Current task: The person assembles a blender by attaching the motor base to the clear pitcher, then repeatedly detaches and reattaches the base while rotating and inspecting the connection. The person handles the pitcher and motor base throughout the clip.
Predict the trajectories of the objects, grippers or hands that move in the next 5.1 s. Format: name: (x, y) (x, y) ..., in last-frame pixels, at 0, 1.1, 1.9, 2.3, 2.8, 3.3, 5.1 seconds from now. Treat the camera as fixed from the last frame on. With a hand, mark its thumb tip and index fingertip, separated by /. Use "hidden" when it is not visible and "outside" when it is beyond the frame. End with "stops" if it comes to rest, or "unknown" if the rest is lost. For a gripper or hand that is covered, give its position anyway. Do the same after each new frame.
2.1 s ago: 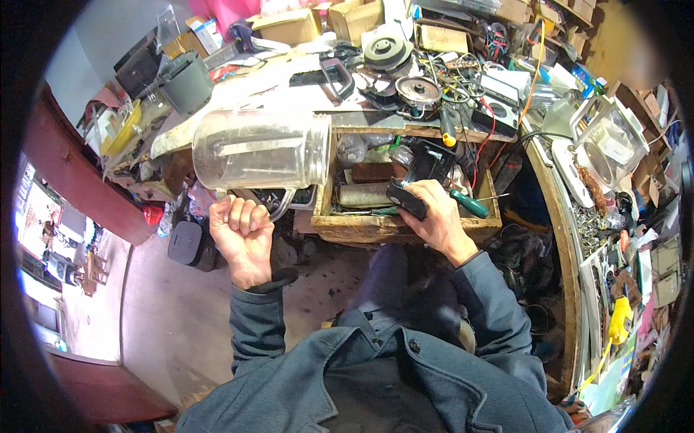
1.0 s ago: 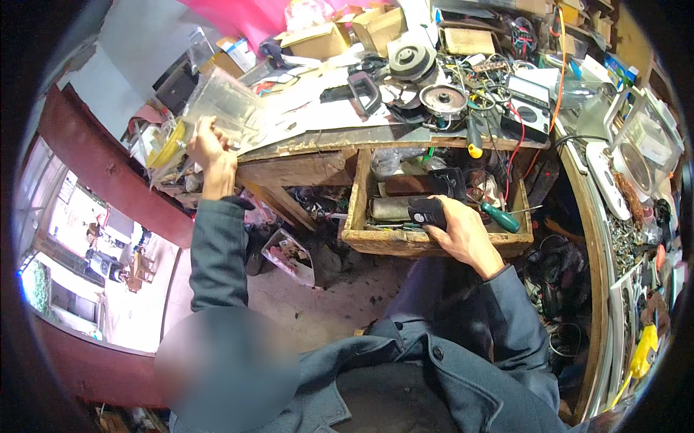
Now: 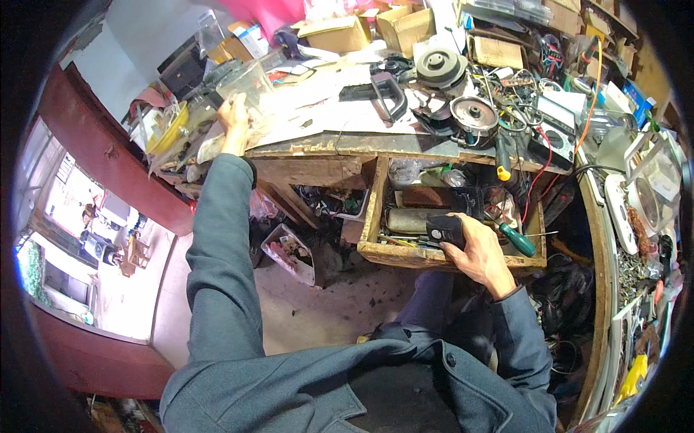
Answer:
black plastic blender base: (455, 214) (413, 212) (410, 219) (411, 218) (419, 214) (417, 210) (415, 206)
left hand: (241, 93)/(243, 100) (396, 212)/(395, 199) (390, 226)/(382, 192) (398, 231)/(387, 189) (399, 218)/(400, 201) (396, 216)/(398, 199) (385, 199)/(388, 187)
right hand: (448, 244)/(451, 217) (421, 254)/(437, 208) (437, 244)/(439, 223) (434, 246)/(439, 223) (424, 251)/(440, 219) (423, 250)/(436, 219) (430, 247)/(435, 225)

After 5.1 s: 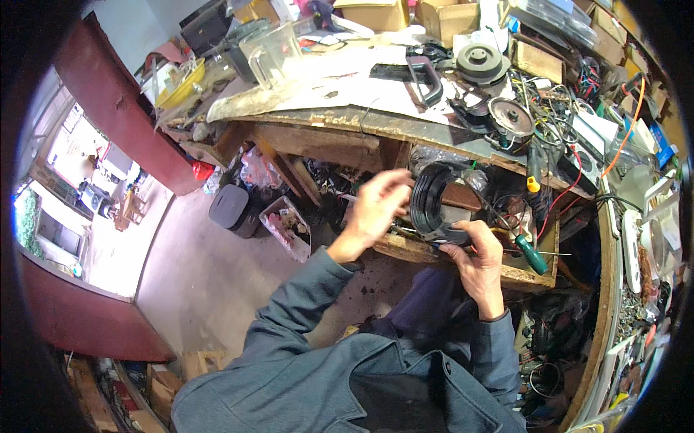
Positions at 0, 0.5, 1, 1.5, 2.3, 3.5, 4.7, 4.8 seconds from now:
clear blender pitcher: (275, 56) (273, 54) (266, 55) (234, 103) (328, 226) (333, 225) (351, 220) (350, 222)
black plastic blender base: (437, 202) (432, 206) (423, 197) (424, 203) (431, 197) stops
left hand: (405, 188)/(409, 176) (267, 42)/(263, 52) (280, 81)/(278, 87) (203, 160)/(201, 196) (315, 237)/(319, 234) (331, 251)/(333, 254) (339, 254)/(337, 250) (338, 254)/(334, 254)
right hand: (445, 248)/(455, 226) (434, 248)/(443, 227) (437, 235)/(435, 218) (446, 229)/(454, 208) (388, 262)/(407, 200) (401, 229)/(406, 228) (417, 209)/(422, 201) (418, 208)/(424, 200)

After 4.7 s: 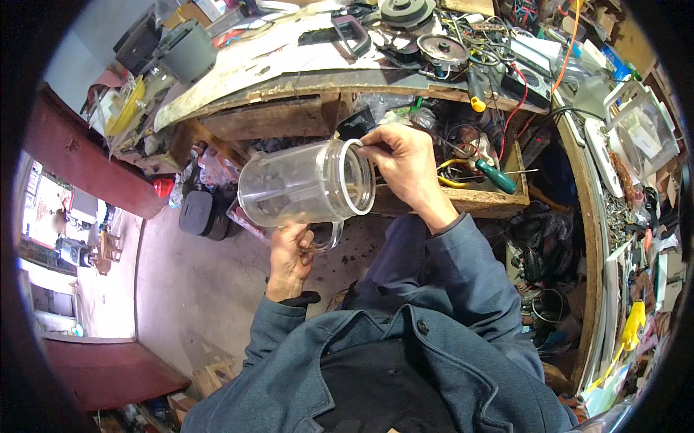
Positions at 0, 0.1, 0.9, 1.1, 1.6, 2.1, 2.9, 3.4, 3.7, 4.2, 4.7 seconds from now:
right hand: (364, 152)/(367, 143) (364, 151)/(368, 142) (353, 194)/(361, 187) (361, 185)/(365, 178) (363, 192)/(372, 188) (361, 193)/(368, 183) (367, 171)/(371, 168) (366, 162)/(362, 170) (366, 161)/(361, 172) (358, 175)/(355, 175) (369, 167)/(369, 162)

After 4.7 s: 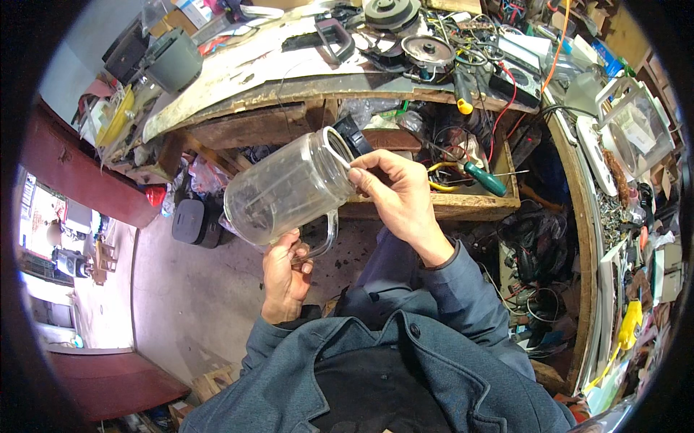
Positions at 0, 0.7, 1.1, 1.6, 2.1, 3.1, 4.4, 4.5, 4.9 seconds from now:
right hand: (353, 176)/(354, 171) (350, 179)/(350, 169) (324, 190)/(324, 187) (316, 191)/(318, 189) (320, 195)/(324, 178) (342, 187)/(343, 167) (354, 190)/(346, 171) (354, 190)/(349, 173) (353, 189)/(350, 177)

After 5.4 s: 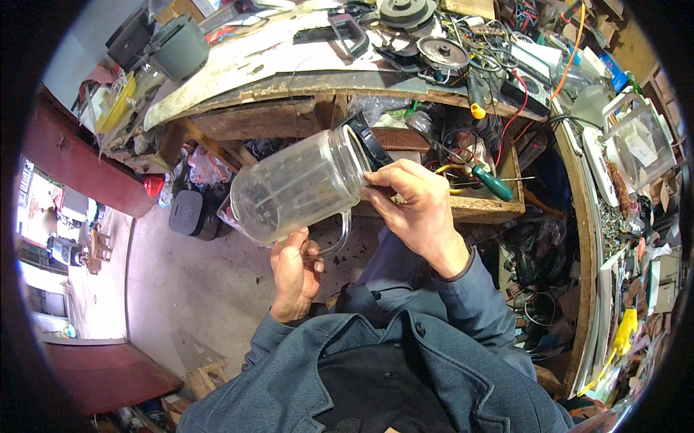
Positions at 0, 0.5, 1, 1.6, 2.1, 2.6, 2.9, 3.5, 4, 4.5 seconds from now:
right hand: (375, 190)/(375, 179) (376, 194)/(374, 182) (356, 178)/(350, 184) (362, 162)/(362, 177) (361, 167)/(363, 176) (365, 182)/(360, 170) (365, 185)/(361, 173) (364, 183)/(366, 170) (366, 189)/(367, 172) (370, 183)/(361, 160)

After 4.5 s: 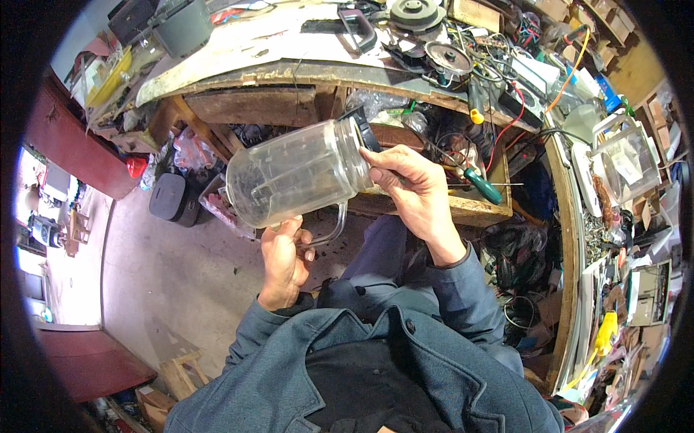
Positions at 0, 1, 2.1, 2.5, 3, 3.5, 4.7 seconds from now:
right hand: (371, 175)/(364, 151) (372, 173)/(372, 157) (355, 196)/(356, 177) (358, 194)/(357, 177) (355, 196)/(356, 179) (369, 163)/(365, 154) (358, 196)/(365, 184)

